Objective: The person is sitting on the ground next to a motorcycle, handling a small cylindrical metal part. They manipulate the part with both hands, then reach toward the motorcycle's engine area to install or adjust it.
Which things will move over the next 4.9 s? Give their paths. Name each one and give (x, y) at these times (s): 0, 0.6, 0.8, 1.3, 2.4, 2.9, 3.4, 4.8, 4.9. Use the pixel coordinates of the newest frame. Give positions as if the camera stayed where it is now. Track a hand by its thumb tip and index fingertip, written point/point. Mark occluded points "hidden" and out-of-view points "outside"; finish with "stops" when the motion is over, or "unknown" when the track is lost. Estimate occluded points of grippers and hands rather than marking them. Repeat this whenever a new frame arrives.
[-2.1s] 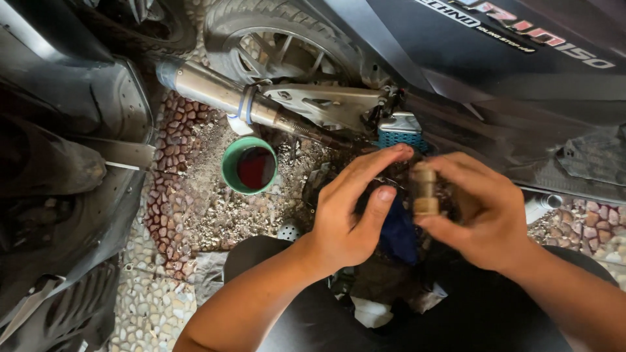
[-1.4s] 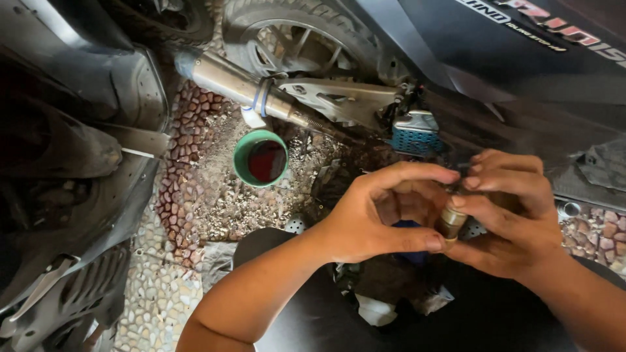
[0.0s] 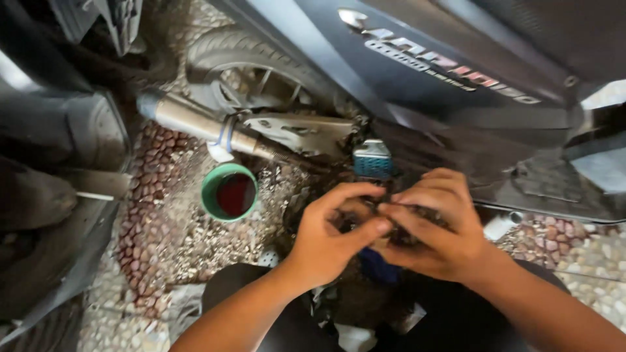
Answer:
small brass-colored metal cylinder: (383, 217) (381, 207) (376, 215) (385, 210) (385, 231) (385, 241) (388, 215) (377, 213) (377, 211)
left hand: (383, 227)/(380, 194) (388, 222)/(380, 202) (382, 223)/(369, 216) (374, 207)/(377, 199) (364, 207)/(398, 212) (369, 221)/(391, 224) (371, 205)/(384, 188) (362, 194)/(392, 201) (362, 194)/(387, 195)
right hand: (379, 236)/(388, 212) (383, 229)/(391, 195) (379, 235)/(388, 206) (381, 222)/(395, 195) (383, 245)/(389, 208) (381, 255)/(385, 219) (386, 231)/(395, 193) (380, 235)/(379, 189) (379, 236)/(377, 189)

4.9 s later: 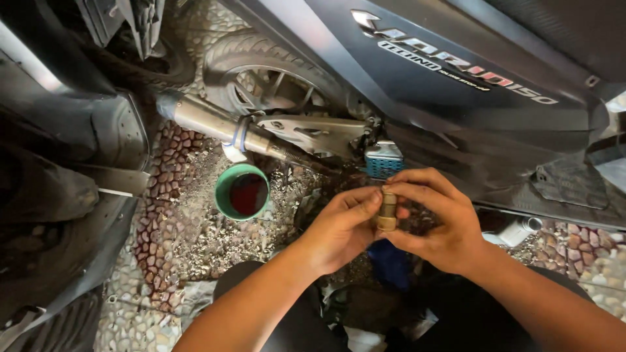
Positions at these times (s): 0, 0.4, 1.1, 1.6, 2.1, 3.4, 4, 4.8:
small brass-colored metal cylinder: (387, 210) (393, 206) (388, 207) (385, 208) (387, 227) (394, 200) (388, 195) (387, 195)
left hand: (373, 193)/(398, 195) (375, 193)/(382, 185) (391, 221)/(375, 213) (388, 218)/(374, 214) (386, 212)/(385, 223) (390, 232)/(388, 175) (387, 217)/(384, 179) (389, 201)/(384, 185)
right hand: (388, 235)/(388, 188) (392, 226)/(399, 185) (382, 239)/(385, 208) (382, 239)/(388, 209) (385, 233)/(394, 208) (398, 222)/(401, 178) (403, 201)/(387, 184) (403, 191)/(388, 192)

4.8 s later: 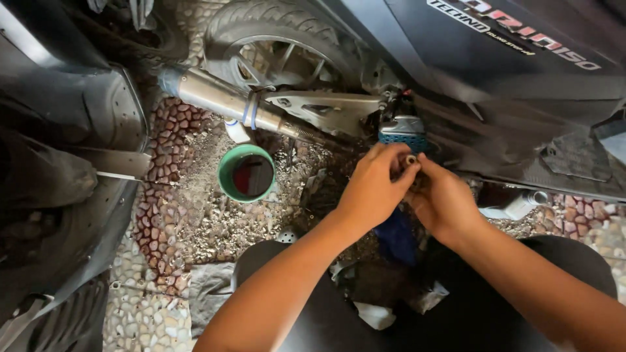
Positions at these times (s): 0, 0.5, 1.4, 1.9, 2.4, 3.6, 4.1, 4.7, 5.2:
small brass-colored metal cylinder: (410, 162) (401, 171) (336, 151) (336, 154) (339, 150) (342, 149) (342, 144) (354, 157) (353, 162)
left hand: (415, 167)/(408, 150) (397, 174)/(404, 162) (355, 133)/(354, 137) (353, 135)/(353, 138) (356, 134)/(356, 137) (359, 133)/(357, 135) (358, 129)/(355, 133) (369, 147)/(363, 147) (367, 158)/(364, 157)
right hand: (425, 158)/(408, 160) (417, 161)/(398, 155) (354, 203)/(347, 201) (352, 221)/(354, 220) (345, 222)/(349, 215) (347, 219)/(349, 217) (348, 221)/(351, 224) (355, 202)/(357, 201) (389, 180)/(395, 180)

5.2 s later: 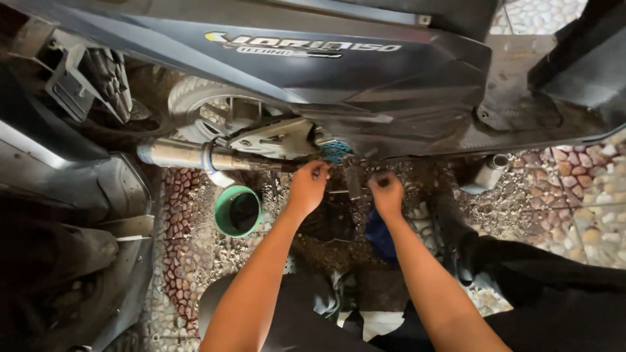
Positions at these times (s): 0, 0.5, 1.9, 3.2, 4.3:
small brass-colored metal cylinder: (316, 173) (307, 170) (305, 166) (319, 165) (321, 166)
left hand: (326, 167)/(327, 166) (318, 164)/(319, 156) (316, 160)/(316, 155) (335, 164)/(335, 158) (335, 164)/(335, 158)
right hand: (373, 180)/(379, 178) (379, 175)/(380, 174) (378, 195)/(377, 192) (397, 162)/(401, 153) (402, 171)/(406, 161)

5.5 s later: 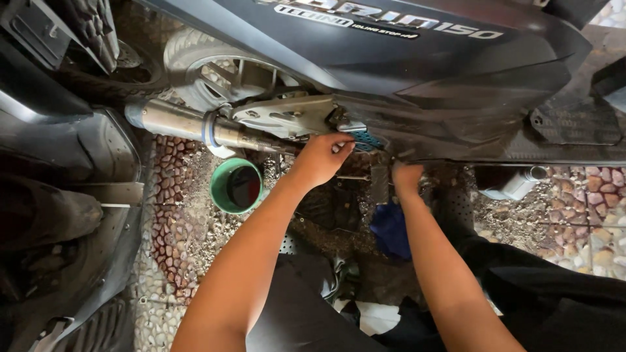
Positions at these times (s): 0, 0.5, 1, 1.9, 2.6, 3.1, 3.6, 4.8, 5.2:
right hand: (400, 152)/(404, 143) (412, 147)/(402, 145) (416, 144)/(410, 138) (399, 156)/(402, 145) (400, 156)/(407, 143) (408, 147)/(407, 142) (398, 153)/(404, 141) (401, 149)/(407, 139) (411, 146)/(407, 142)

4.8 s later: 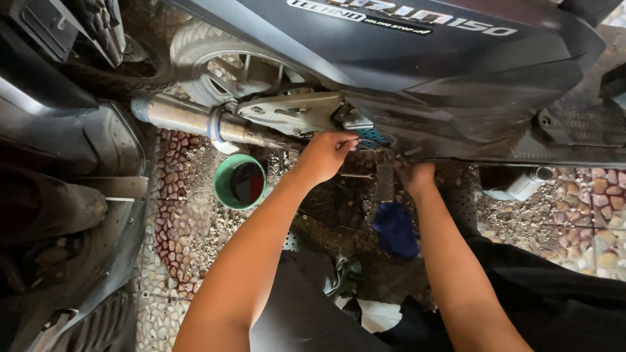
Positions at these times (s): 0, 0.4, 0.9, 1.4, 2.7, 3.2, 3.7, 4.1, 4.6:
left hand: (351, 144)/(357, 137) (353, 146)/(357, 139) (350, 144)/(356, 137) (351, 143)/(358, 136) (355, 147)/(369, 137) (355, 153)/(363, 141) (352, 158)/(362, 142) (353, 161)/(361, 139) (357, 157)/(365, 133)
right hand: (407, 150)/(413, 140) (417, 147)/(413, 143) (413, 151)/(417, 139) (403, 160)/(406, 149) (382, 205)/(380, 197) (422, 179)/(421, 171) (439, 168)/(440, 160) (440, 159)/(448, 153) (439, 157)/(443, 151)

